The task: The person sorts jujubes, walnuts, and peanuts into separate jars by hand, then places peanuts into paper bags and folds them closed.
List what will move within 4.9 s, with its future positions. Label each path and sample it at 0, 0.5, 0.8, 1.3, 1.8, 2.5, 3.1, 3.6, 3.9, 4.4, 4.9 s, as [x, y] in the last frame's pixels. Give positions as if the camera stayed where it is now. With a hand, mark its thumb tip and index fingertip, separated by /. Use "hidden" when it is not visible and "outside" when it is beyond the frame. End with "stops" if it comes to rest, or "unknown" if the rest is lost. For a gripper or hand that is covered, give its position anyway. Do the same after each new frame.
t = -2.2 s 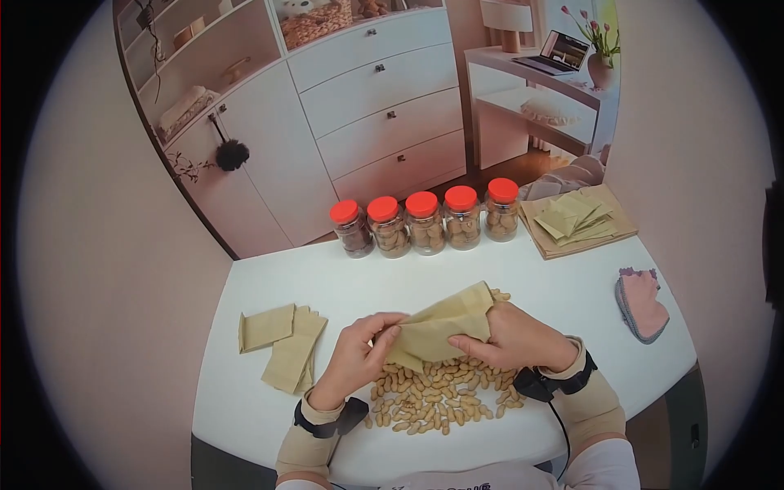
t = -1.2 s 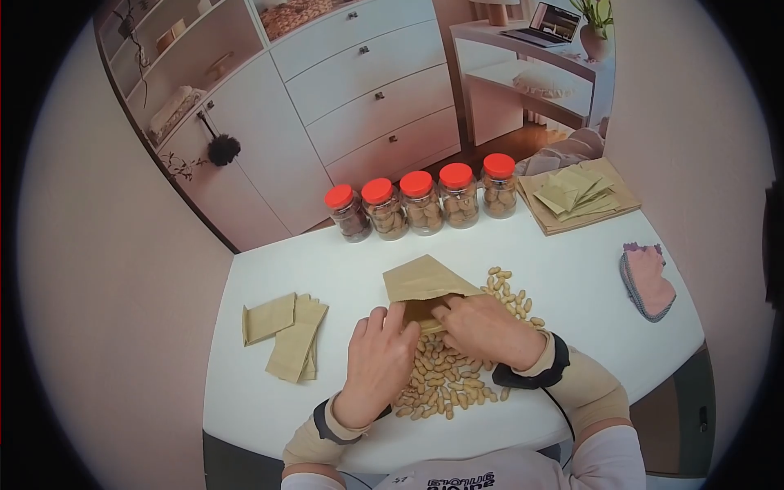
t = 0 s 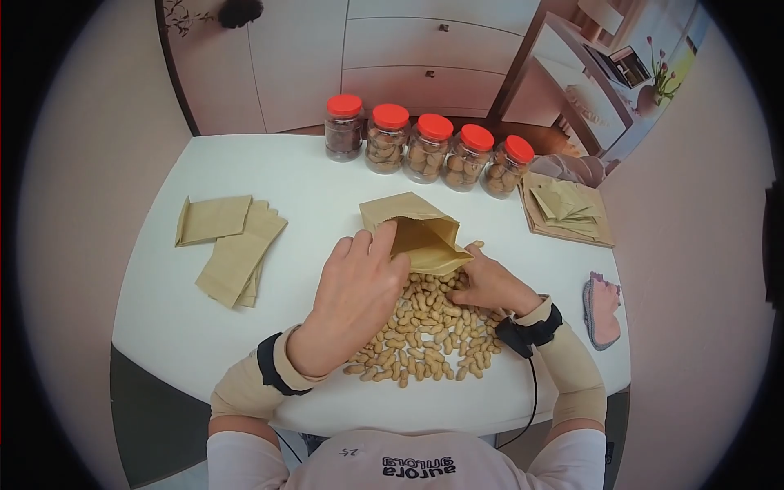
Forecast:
brown paper bag: [414, 233] [411, 231] [411, 231] [406, 230] [407, 227] [409, 232] [416, 232] [417, 231] [415, 230] [411, 228] [392, 218]
handful of peanuts: [461, 281] [452, 280] [453, 275] [458, 279] [455, 311] hidden hidden hidden hidden hidden hidden
handful of peanuts: hidden hidden hidden hidden hidden [495, 315] [495, 315] [485, 307] [483, 303] [485, 279] [420, 245]
left hand: [384, 278]/[383, 272] [381, 276]/[380, 270] [379, 275]/[378, 270] [377, 271]/[375, 268] [379, 269]/[377, 267] [381, 270]/[378, 264] [383, 266]/[383, 257] [383, 264]/[382, 255] [383, 264]/[382, 255] [380, 265]/[379, 257] [383, 272]/[384, 263]
right hand: [451, 297]/[450, 259] [446, 292]/[439, 266] [448, 286]/[439, 267] [453, 292]/[442, 274] [450, 326]/[433, 304] [502, 266]/[501, 227] [485, 337]/[485, 293] [480, 321]/[474, 301] [479, 318]/[473, 299] [475, 292]/[466, 263] [425, 244]/[419, 219]

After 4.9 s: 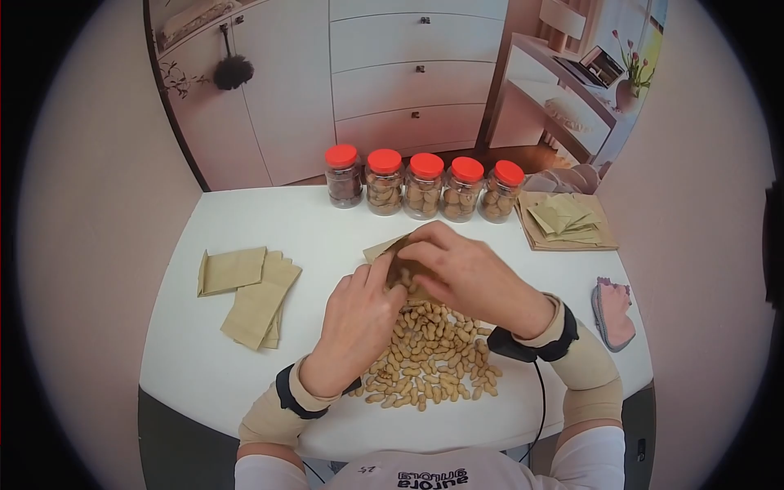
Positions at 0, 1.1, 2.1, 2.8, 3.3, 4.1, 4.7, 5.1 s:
brown paper bag: [392, 257] [411, 277] [412, 276] [410, 276] [411, 274] [412, 273] [395, 247] [401, 235]
handful of peanuts: hidden [477, 302] [487, 291] [474, 297] [459, 281] [460, 276] hidden hidden
left hand: [389, 306]/[389, 298] [388, 316]/[391, 307] [385, 313]/[388, 306] [386, 314]/[387, 306] [385, 314]/[387, 306] [386, 308]/[390, 299] [364, 268]/[366, 242] [391, 256]/[367, 207]
right hand: [422, 278]/[414, 256] [488, 311]/[471, 293] [490, 302]/[483, 293] [481, 305]/[471, 294] [466, 288]/[457, 279] [469, 281]/[457, 272] [460, 250]/[452, 214] [419, 253]/[420, 214]

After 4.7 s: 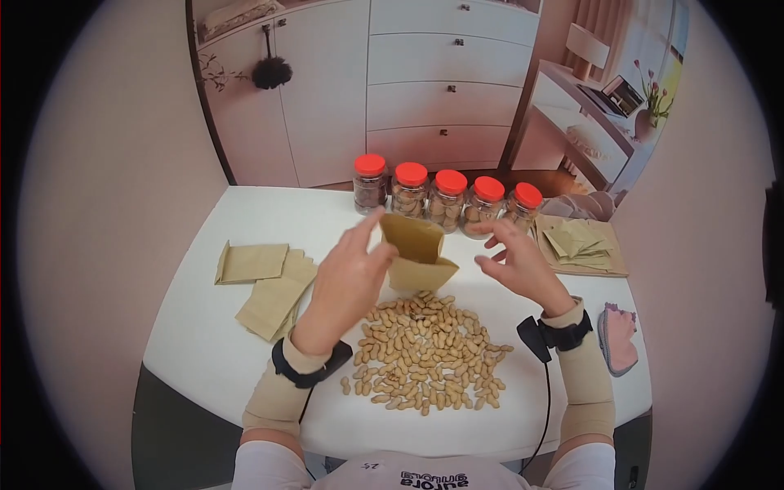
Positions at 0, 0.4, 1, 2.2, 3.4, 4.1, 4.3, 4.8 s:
brown paper bag: [416, 255] [421, 246] [428, 254] [448, 234] [452, 226] stops
left hand: [386, 271]/[390, 247] [411, 264]/[391, 216] [401, 228]/[406, 219] [446, 273]/[445, 261] [438, 265]/[435, 251] [323, 281]/[324, 260] [267, 283]/[265, 262] [261, 274]/[258, 273]
right hand: [477, 263]/[472, 228] [437, 264]/[442, 227] [458, 244]/[444, 231] [453, 208]/[453, 211] [520, 233]/[524, 225] [510, 296]/[505, 279] [512, 307]/[507, 287] [508, 313]/[505, 290]

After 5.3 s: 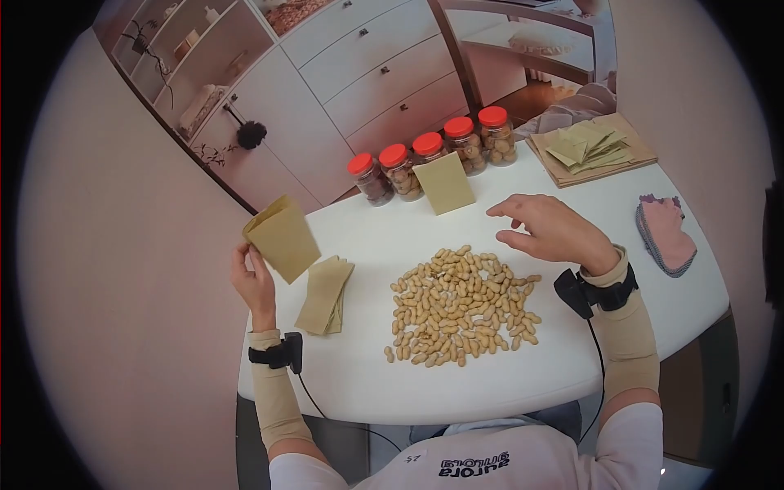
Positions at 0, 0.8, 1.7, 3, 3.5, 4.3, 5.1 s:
brown paper bag: [283, 238] [425, 278] [422, 278] [375, 230] [377, 232] [389, 249] [387, 247]
handful of peanuts: hidden hidden hidden [513, 299] [509, 283] [502, 269] hidden
left hand: [255, 247]/[254, 243] [392, 274]/[396, 270] [443, 341]/[470, 307] [371, 256]/[368, 253] [377, 264]/[373, 261] [392, 280]/[387, 278] [391, 278]/[386, 271]
right hand: [502, 238]/[495, 216] [451, 299]/[452, 269] [441, 320]/[428, 297] [513, 330]/[505, 270] [510, 300]/[502, 275] [504, 284]/[496, 265] [527, 300]/[507, 242]

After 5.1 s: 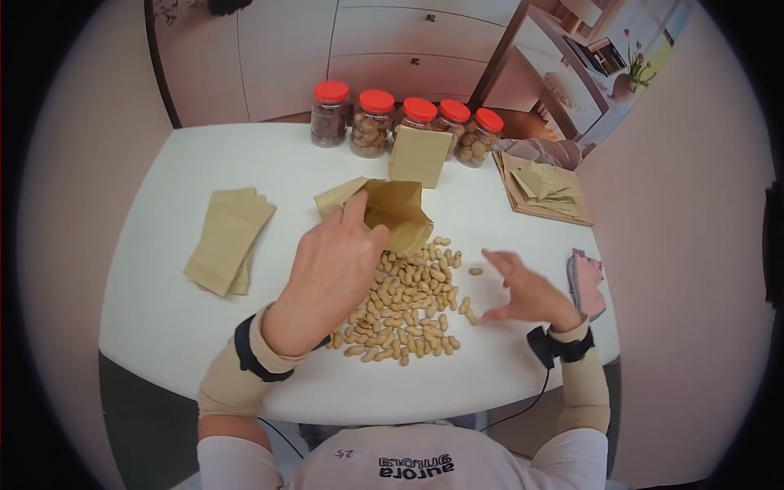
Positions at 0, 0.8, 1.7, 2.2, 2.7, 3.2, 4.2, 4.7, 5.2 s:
brown paper bag: [385, 213] [373, 214] [375, 215] [376, 215] [377, 210] [373, 212] [330, 214] [321, 216] [353, 209]
handful of peanuts: [441, 263] [445, 271] [451, 269] [452, 241] hidden hidden hidden hidden hidden
left hand: [367, 252]/[366, 242] [361, 255]/[357, 248] [360, 253]/[357, 249] [365, 255]/[360, 248] [364, 249]/[359, 242] [357, 251]/[355, 245] [353, 260]/[346, 256] [348, 258]/[341, 255] [354, 255]/[349, 252]
right hand: [487, 310]/[484, 249] [441, 294]/[436, 250] [453, 275]/[447, 265] [452, 251]/[443, 240] [445, 234]/[437, 194] [456, 300]/[455, 258] [434, 294]/[429, 245] [440, 281]/[431, 264] [441, 273]/[436, 257]

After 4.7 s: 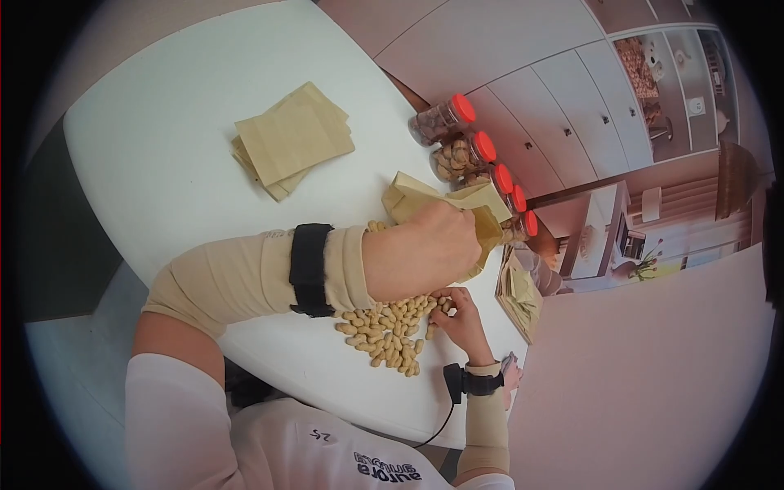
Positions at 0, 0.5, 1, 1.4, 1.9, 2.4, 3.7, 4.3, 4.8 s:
brown paper bag: [441, 208] [464, 224] [466, 232] [466, 235] [463, 243] [463, 240] [475, 198] [439, 193] [442, 176]
handful of peanuts: [445, 305] [459, 303] [521, 276] hidden hidden hidden hidden hidden hidden
handful of peanuts: hidden hidden [446, 341] [446, 341] [446, 341] [433, 321] hidden hidden hidden
left hand: [435, 257]/[431, 250] [436, 257]/[433, 251] [434, 259]/[437, 251] [436, 259]/[437, 253] [430, 271]/[433, 267] [436, 262]/[440, 257] [457, 175]/[477, 161] [406, 187]/[423, 154] [415, 189]/[426, 147]
right hand: [432, 313]/[434, 295] [444, 309]/[447, 294] [494, 287]/[498, 266] [515, 285]/[527, 259] [436, 351]/[449, 312] [435, 330]/[434, 315] [467, 257]/[480, 224] [458, 206]/[453, 198] [470, 189]/[459, 184]

